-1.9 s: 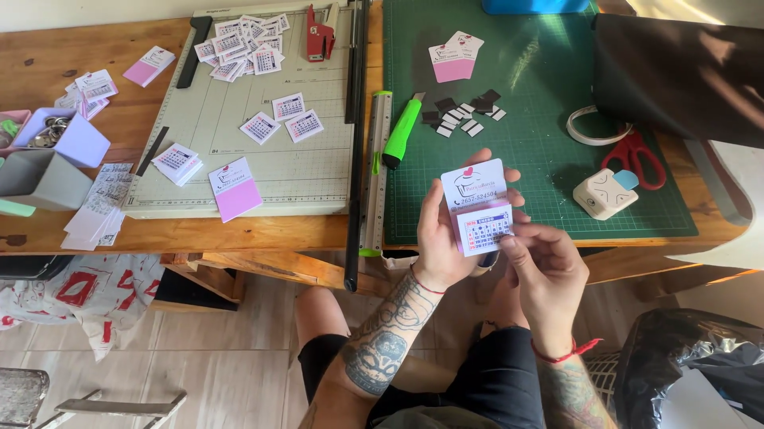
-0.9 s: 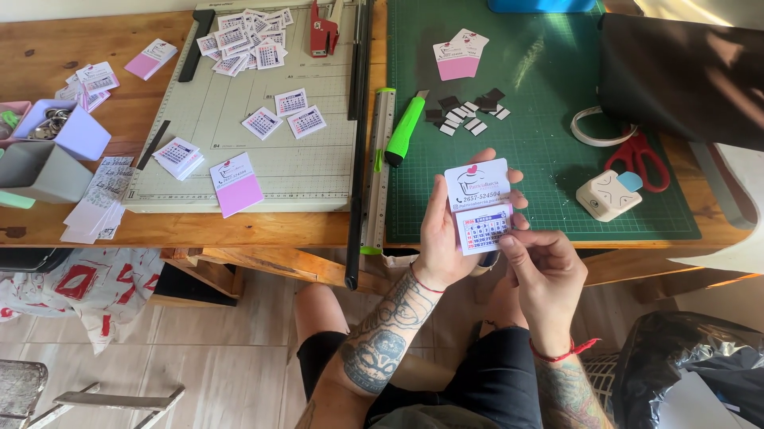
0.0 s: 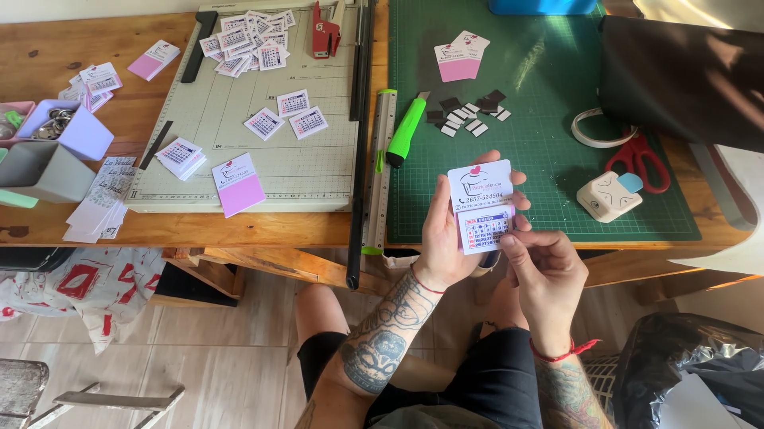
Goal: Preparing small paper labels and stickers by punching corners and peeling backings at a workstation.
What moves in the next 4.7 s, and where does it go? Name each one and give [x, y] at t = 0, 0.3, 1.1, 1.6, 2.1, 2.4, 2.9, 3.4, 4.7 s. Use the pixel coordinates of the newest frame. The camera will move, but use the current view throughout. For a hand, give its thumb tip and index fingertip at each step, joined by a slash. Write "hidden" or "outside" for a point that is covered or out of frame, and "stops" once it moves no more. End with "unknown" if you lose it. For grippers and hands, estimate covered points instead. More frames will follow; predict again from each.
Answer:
white logo card with mini calendar attached: [482, 206] [482, 206] [479, 207] [477, 207] [471, 202] [472, 204] [500, 201] [504, 207] [484, 193]
left hand: [442, 177]/[494, 154] [439, 177]/[494, 154] [488, 218]/[493, 157] [488, 216]/[494, 157] [481, 217]/[484, 156] [480, 214]/[486, 156] [497, 218]/[499, 208] [499, 210]/[484, 230] [473, 194]/[469, 206]
right hand: [506, 240]/[515, 236] [505, 238]/[515, 236] [504, 239]/[513, 237] [504, 238]/[512, 237] [533, 231]/[531, 231] [518, 236]/[504, 235] [521, 232]/[515, 234] [508, 210]/[505, 222] [488, 192]/[492, 205]

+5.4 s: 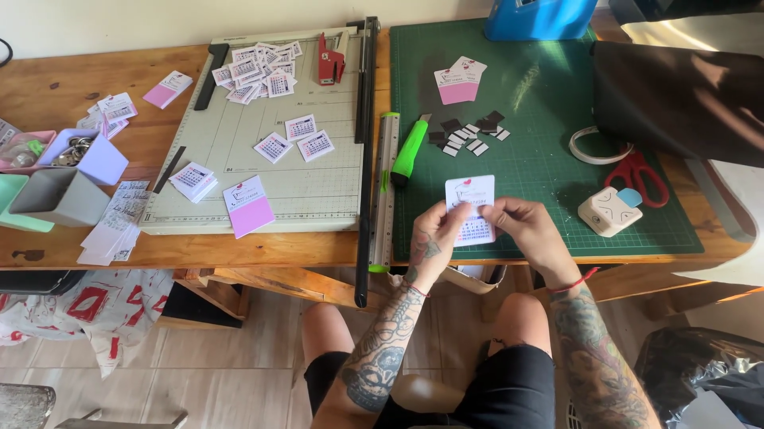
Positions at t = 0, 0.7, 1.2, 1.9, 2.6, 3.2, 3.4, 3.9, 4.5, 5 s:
white logo card with mini calendar attached: [470, 211] [468, 181] [495, 210] [124, 145] [102, 125] [137, 143] stops
left hand: [468, 207]/[467, 211] [457, 199]/[459, 194] [476, 225]/[480, 229] [99, 172]/[96, 165] [107, 118]/[97, 119] [383, 101]/[387, 98] [452, 112]/[448, 109] [442, 114]/[436, 112] [301, 162]/[326, 141] [306, 169]/[319, 135]
right hand: [486, 207]/[488, 224] [502, 195]/[488, 196] [517, 198]/[502, 201] [502, 206]/[499, 209] [486, 205]/[482, 209] [491, 223]/[481, 222] [495, 220]/[484, 221] [500, 218]/[490, 218] [485, 215]/[475, 220] [434, 101]/[459, 85]

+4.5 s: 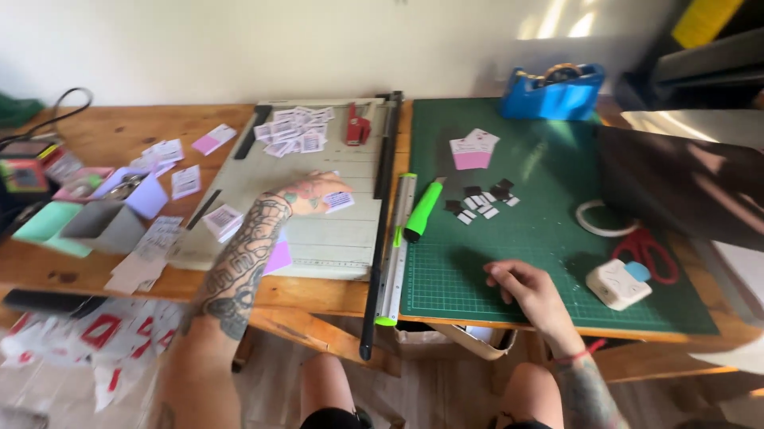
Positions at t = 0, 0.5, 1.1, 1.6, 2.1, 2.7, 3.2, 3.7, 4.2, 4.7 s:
mini calendar pad: [338, 200] [334, 204] [291, 283] [301, 369] [284, 382] [258, 404] [279, 407] [302, 394] [430, 299] [481, 289]
pink and white logo card: [470, 154] [470, 154] [462, 155] [443, 163] [421, 172] [415, 188] [415, 188] [432, 302] [471, 218] [456, 249]
green utility knife: [424, 210] [424, 210] [424, 210] [417, 180] [418, 128] stops
pile of small black and white magnet pieces: [481, 201] [481, 201] [481, 201] [481, 201] [481, 201] [481, 201] [512, 180] stops
left hand: [325, 207]/[349, 191] [329, 214]/[344, 185] [297, 285]/[283, 288] [294, 370]/[275, 381] unknown
right hand: [493, 267]/[483, 272] [450, 162]/[473, 150] [458, 165]/[476, 159] [400, 205]/[407, 201] [414, 190]/[413, 177] [426, 241]/[418, 209] [446, 190]/[444, 166] [461, 319]/[437, 293] [485, 225]/[489, 207] [507, 249]/[474, 249]

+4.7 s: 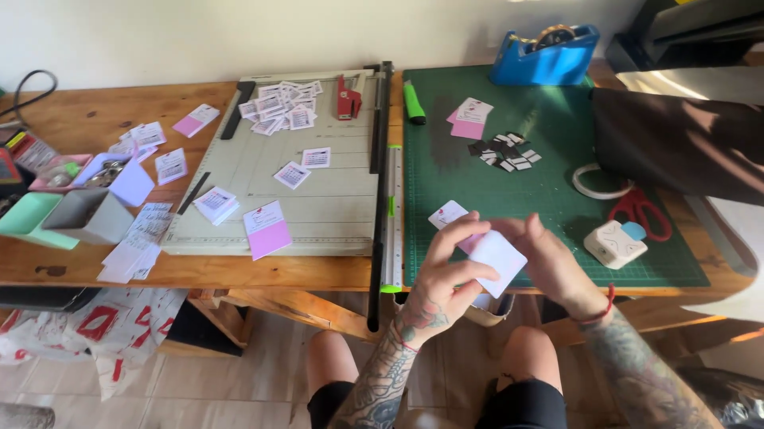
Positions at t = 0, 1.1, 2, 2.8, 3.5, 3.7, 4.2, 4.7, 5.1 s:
mini calendar pad: [495, 262] [538, 270] [545, 277] [550, 277] [559, 295] [562, 278] [594, 314] [626, 349] [651, 376]
pink and white logo card: [455, 223] [455, 223] [455, 223] [455, 223] [455, 223] [455, 223] [455, 223] [455, 223] [465, 234]
small white tape backing strip: hidden hidden hidden hidden hidden [563, 282] [715, 362] hidden hidden
left hand: [483, 267]/[495, 277] [530, 252]/[514, 240] [531, 259]/[537, 254] [532, 261]/[535, 252] [536, 271]/[540, 270] [546, 280]/[548, 280] [702, 355]/[717, 355] outside [457, 239]/[485, 233]
right hand: [516, 221]/[481, 223] [543, 271]/[524, 244] [541, 286]/[536, 255] [545, 288]/[537, 258] [565, 333]/[550, 266] [578, 311]/[564, 255] unknown

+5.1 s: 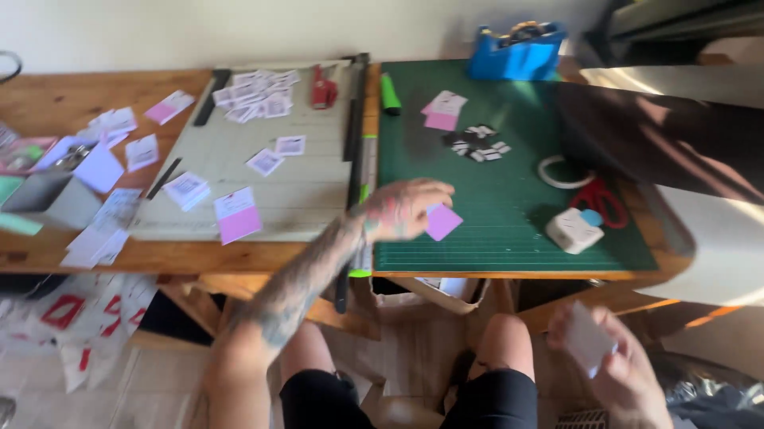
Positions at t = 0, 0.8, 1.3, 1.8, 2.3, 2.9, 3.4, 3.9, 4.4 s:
mini calendar pad: [589, 338] [436, 236] [432, 239] [429, 238] [428, 238] [427, 239] [428, 239] [427, 240] [435, 240]
pink and white logo card: [434, 217] [425, 248] stops
left hand: [423, 218]/[450, 212] [402, 255]/[408, 247] [403, 257]/[407, 246] [403, 257]/[407, 247] [403, 256]/[411, 244] [405, 257]/[418, 246] stops
right hand: [609, 357]/[582, 331] [431, 261]/[431, 234] [423, 263]/[427, 238] [422, 262]/[427, 238] [422, 262]/[427, 238] [423, 262]/[427, 238] [423, 262]/[427, 238] [422, 264]/[426, 239] [440, 266]/[443, 216]

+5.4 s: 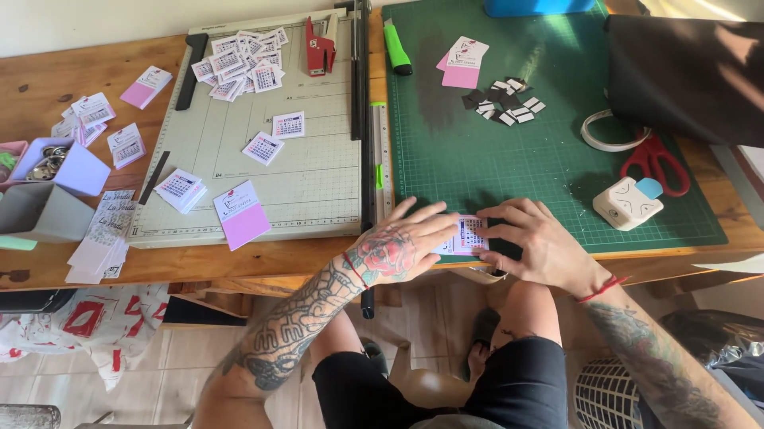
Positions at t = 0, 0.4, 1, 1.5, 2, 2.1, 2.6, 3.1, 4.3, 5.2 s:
mini calendar pad: [473, 234] [472, 233] [471, 239] [488, 278] [522, 230] [526, 240] [534, 216] [535, 215] [160, 119] [186, 137]
pink and white logo card: [456, 235] [456, 233] [455, 239] [472, 269] [505, 192] [514, 200] [519, 169] [520, 168] [127, 111] [174, 133]
pink and white logo card: [464, 62] [464, 62] [464, 62] [464, 62] [464, 62] [464, 62] [464, 62] [464, 62] [464, 62] [429, 110]
left hand: [436, 257]/[456, 235] [446, 268]/[460, 246] [439, 280]/[460, 255] [452, 288]/[480, 253] [491, 201]/[479, 212] [490, 200]/[477, 213] [506, 161]/[490, 177] [505, 157]/[491, 168] [152, 99]/[105, 100] [454, 142]/[452, 123]
right hand: [479, 258]/[479, 237] [487, 260]/[487, 218] [523, 258]/[506, 264] [490, 272]/[481, 289] [533, 206]/[510, 202] [527, 194]/[511, 190] [511, 156]/[508, 165] [509, 150]/[507, 160] [441, 208]/[433, 202] [452, 207]/[441, 204]

